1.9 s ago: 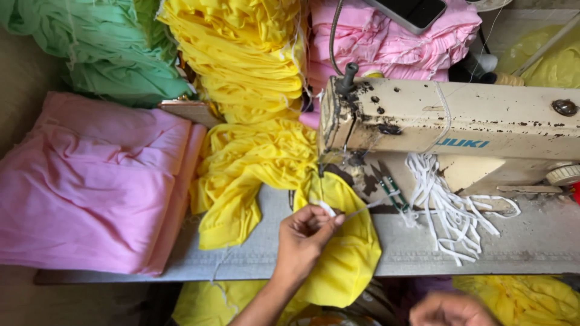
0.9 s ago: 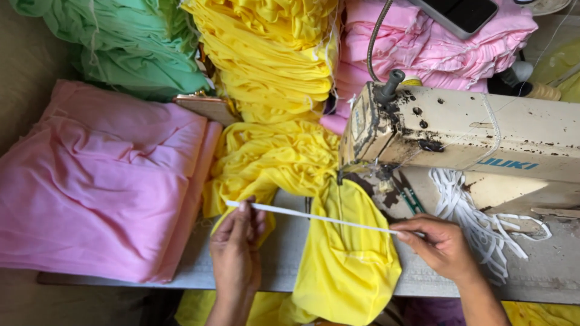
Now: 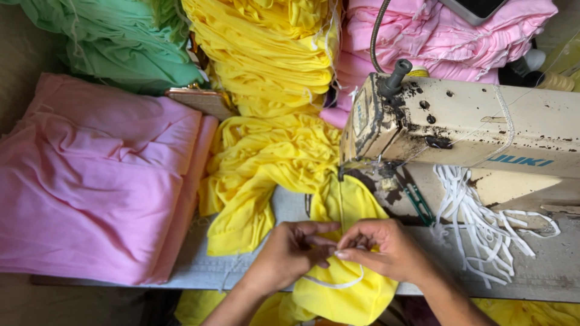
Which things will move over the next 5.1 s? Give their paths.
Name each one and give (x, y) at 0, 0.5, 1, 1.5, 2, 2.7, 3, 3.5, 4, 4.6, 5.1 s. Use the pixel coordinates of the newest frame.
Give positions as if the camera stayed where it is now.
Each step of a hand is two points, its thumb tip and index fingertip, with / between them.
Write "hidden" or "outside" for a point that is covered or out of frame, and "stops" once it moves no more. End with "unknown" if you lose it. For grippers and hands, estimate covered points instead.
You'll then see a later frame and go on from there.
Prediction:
white elastic strip: (337, 286) (336, 285) (354, 241) (354, 236) (351, 215) (361, 211) (372, 195) (369, 195) (340, 195) (340, 199) (342, 212)
yellow fabric garment: (347, 270) (347, 270) (351, 250) (350, 247) (347, 242) (348, 244) (362, 255) (353, 255) (311, 234) (314, 237) (307, 250)
bunch of gathered yellow garments: (263, 168) (263, 168) (263, 168) (263, 168) (263, 168) (263, 168) (263, 168) (263, 168) (263, 168) (263, 168) (275, 169)
green thread snips: (418, 201) (418, 201) (418, 201) (418, 201) (418, 201) (418, 201) (418, 201) (418, 201) (411, 188) (402, 172) (437, 179)
left hand: (326, 259)/(339, 227) (330, 242)/(344, 224) (341, 193)/(339, 188) (337, 193)/(337, 187) (325, 186)/(334, 186) (336, 194)/(341, 186) (373, 204)/(354, 172) (362, 205)/(357, 175) (333, 193)/(343, 186) (325, 189)/(345, 182) (282, 183)/(270, 146)
right hand: (339, 257)/(338, 252) (344, 243)/(345, 236) (350, 198)/(347, 195) (344, 198)/(345, 191) (360, 197)/(344, 197) (421, 197)/(422, 184) (566, 209)/(550, 206) (440, 201)/(448, 187) (399, 187)/(398, 180) (394, 184)/(412, 186) (449, 309)/(451, 311)

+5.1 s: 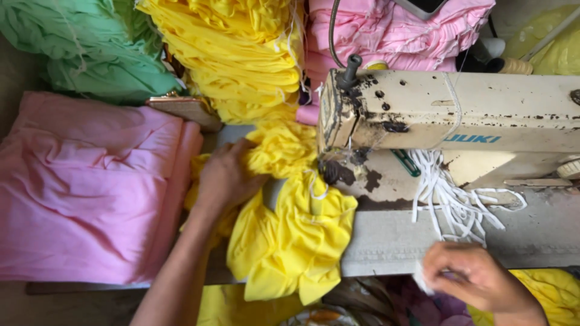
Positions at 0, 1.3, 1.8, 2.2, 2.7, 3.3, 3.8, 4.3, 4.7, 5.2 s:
white elastic strip: (319, 197) (319, 197) (319, 197) (306, 165) (329, 221) (313, 251) (315, 202) (320, 169) hidden hidden
yellow fabric garment: (295, 237) (311, 224) (297, 226) (241, 205) (261, 230) (240, 222) (247, 205) (244, 193) (249, 207) (261, 228)
left hand: (267, 177)/(252, 143) (322, 286)/(311, 279) (293, 285)/(295, 279) (277, 211)/(295, 192) (332, 291)/(343, 260) (313, 218)/(328, 205) (304, 179)/(312, 173) (307, 224)/(307, 220) (320, 222)/(306, 221) (333, 291)/(330, 273)

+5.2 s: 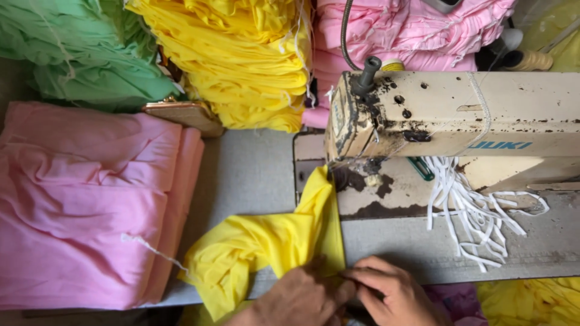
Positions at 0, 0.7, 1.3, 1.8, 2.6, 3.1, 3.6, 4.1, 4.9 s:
white elastic strip: hidden hidden hidden (345, 238) (329, 255) hidden hidden hidden hidden
yellow fabric garment: (267, 240) (246, 208) (249, 221) (272, 243) (250, 224) (245, 202) (261, 237) (254, 224) (259, 230)
left hand: (346, 311)/(342, 290) (318, 205)/(327, 192) (348, 237)/(337, 225) (351, 306)/(363, 281) (327, 216)/(335, 203) (298, 221)/(302, 215) (334, 263)/(319, 267) (332, 217)/(339, 207) (322, 244)/(334, 232)
right hand: (357, 281)/(344, 274) (340, 223)/(332, 221) (326, 283)/(325, 278) (359, 276)/(357, 240) (345, 270)/(337, 264) (338, 209)/(329, 198) (343, 308)/(339, 300) (344, 268)/(337, 263) (346, 291)/(339, 285)

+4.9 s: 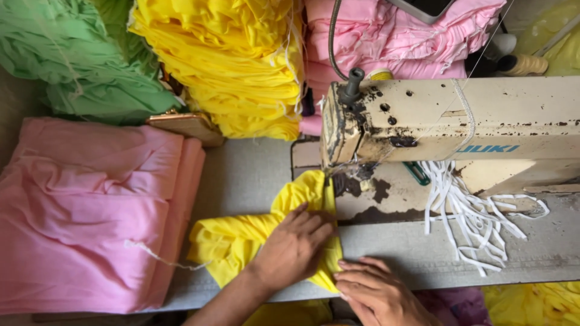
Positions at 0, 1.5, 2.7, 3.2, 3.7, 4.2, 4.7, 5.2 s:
yellow fabric garment: (258, 234) (259, 164) stops
yellow fabric garment: hidden (304, 318) outside (344, 301) (335, 248) (332, 251) (327, 266) (327, 266)
white elastic strip: hidden hidden hidden hidden hidden hidden (366, 282) (312, 260)
left hand: (318, 247)/(330, 235) (300, 320)/(302, 316) outside (323, 250)/(329, 240) (313, 185)/(316, 177) (296, 184)/(300, 176) (344, 287)/(347, 241) (224, 287)/(227, 279)
right hand: (343, 293)/(335, 287) (316, 304)/(313, 296) outside (369, 242)/(367, 242) (346, 182)/(356, 186) (430, 164)/(436, 171) (349, 268)/(337, 270) (397, 254)/(393, 243)

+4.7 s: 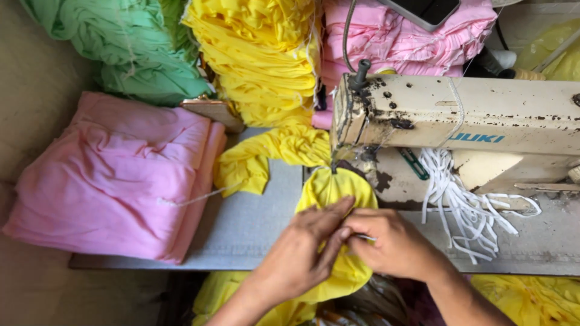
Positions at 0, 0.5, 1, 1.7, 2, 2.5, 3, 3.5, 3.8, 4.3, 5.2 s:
white elastic strip: (364, 237) (318, 228) (322, 236) (316, 265) (321, 246) (339, 217) (335, 213) (331, 209) (333, 204) (335, 192) (357, 181)
left hand: (346, 233)/(350, 198) (240, 239)/(242, 234) (257, 215)/(262, 212) (322, 232)/(327, 212) (324, 208)/(335, 195) (330, 181)/(330, 178) (326, 181)/(326, 178) (327, 177)/(325, 170) (324, 175)/(328, 171) (317, 180)/(327, 177) (359, 193)/(342, 161)
right hand: (350, 232)/(340, 232) (395, 232)/(392, 222) (392, 214)/(387, 208) (322, 232)/(326, 226) (338, 207)/(334, 201) (341, 192)/(341, 192) (338, 193)/(340, 190) (341, 183)/(339, 176) (351, 181)/(340, 179) (354, 181)/(341, 179) (531, 209)/(526, 197)

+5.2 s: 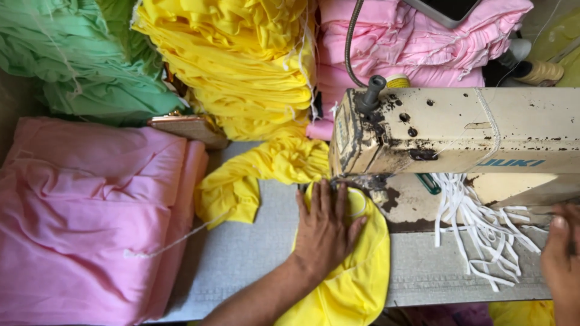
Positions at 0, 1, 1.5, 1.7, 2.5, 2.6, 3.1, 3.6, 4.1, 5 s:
green thread snips: (429, 183) (381, 185) (359, 186) (362, 184) (429, 189) stops
yellow fabric garment: (349, 267) (299, 240) (302, 242) (304, 245) (281, 240) (257, 236) (276, 243) (259, 242) (260, 230) (261, 239)
white elastic strip: (362, 205) (338, 205) (341, 207) (343, 211) (315, 205) (312, 193) (343, 243) (328, 283) (329, 234) (342, 239)
left hand: (366, 219)/(344, 181) (333, 205)/(334, 200) (340, 209)/(344, 198) (340, 213)/(348, 201) (248, 256)/(263, 238) (301, 239)/(319, 219) outside/(357, 290) (326, 244)/(334, 235) (320, 208)/(333, 198) (341, 223)/(336, 210)
right hand: (557, 226)/(550, 211) (429, 176)/(426, 198) (360, 197)/(371, 199) (362, 192)/(379, 202) (325, 306)/(331, 301) (328, 307)/(331, 300) (358, 291)/(354, 253) (345, 302)/(338, 296) (348, 243)/(339, 241) (335, 305)/(337, 297)

